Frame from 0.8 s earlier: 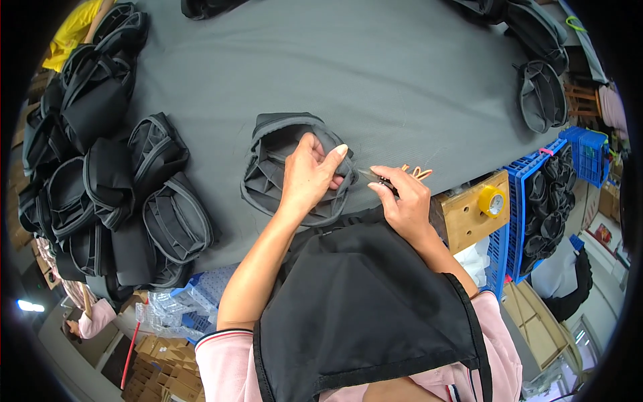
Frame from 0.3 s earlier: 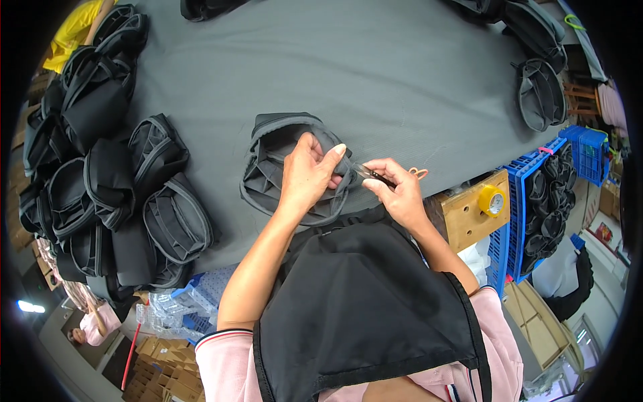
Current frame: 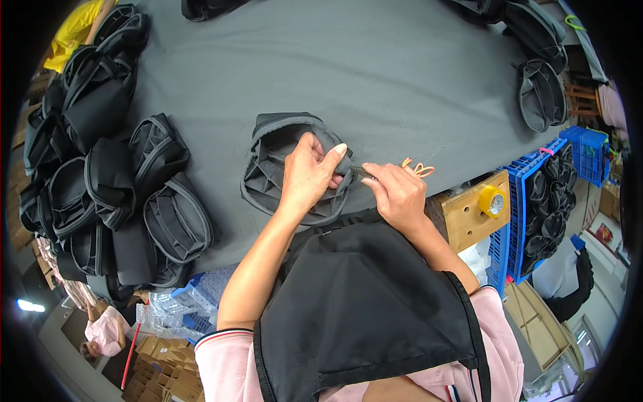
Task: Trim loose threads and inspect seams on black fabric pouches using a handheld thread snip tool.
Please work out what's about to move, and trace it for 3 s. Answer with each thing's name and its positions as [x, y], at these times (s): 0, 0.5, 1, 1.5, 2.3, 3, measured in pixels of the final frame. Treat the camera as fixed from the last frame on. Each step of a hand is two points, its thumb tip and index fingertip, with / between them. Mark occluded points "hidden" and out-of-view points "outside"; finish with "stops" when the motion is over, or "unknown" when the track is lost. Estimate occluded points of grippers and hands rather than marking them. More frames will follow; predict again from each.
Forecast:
black fabric pouch with gray lining: [291, 169] [292, 154] [295, 151] [301, 152] stops
black thread snips: [375, 177] [374, 165] [376, 148] [381, 167] [366, 158] [360, 127]
left hand: [343, 146]/[326, 157] [345, 182]/[321, 165] [337, 156]/[325, 151] [343, 146]/[329, 146] stops
right hand: [368, 180]/[370, 167] [349, 171]/[357, 160] [355, 160]/[358, 146] [375, 171]/[380, 155] [376, 164]/[376, 158] [338, 139]/[355, 133]

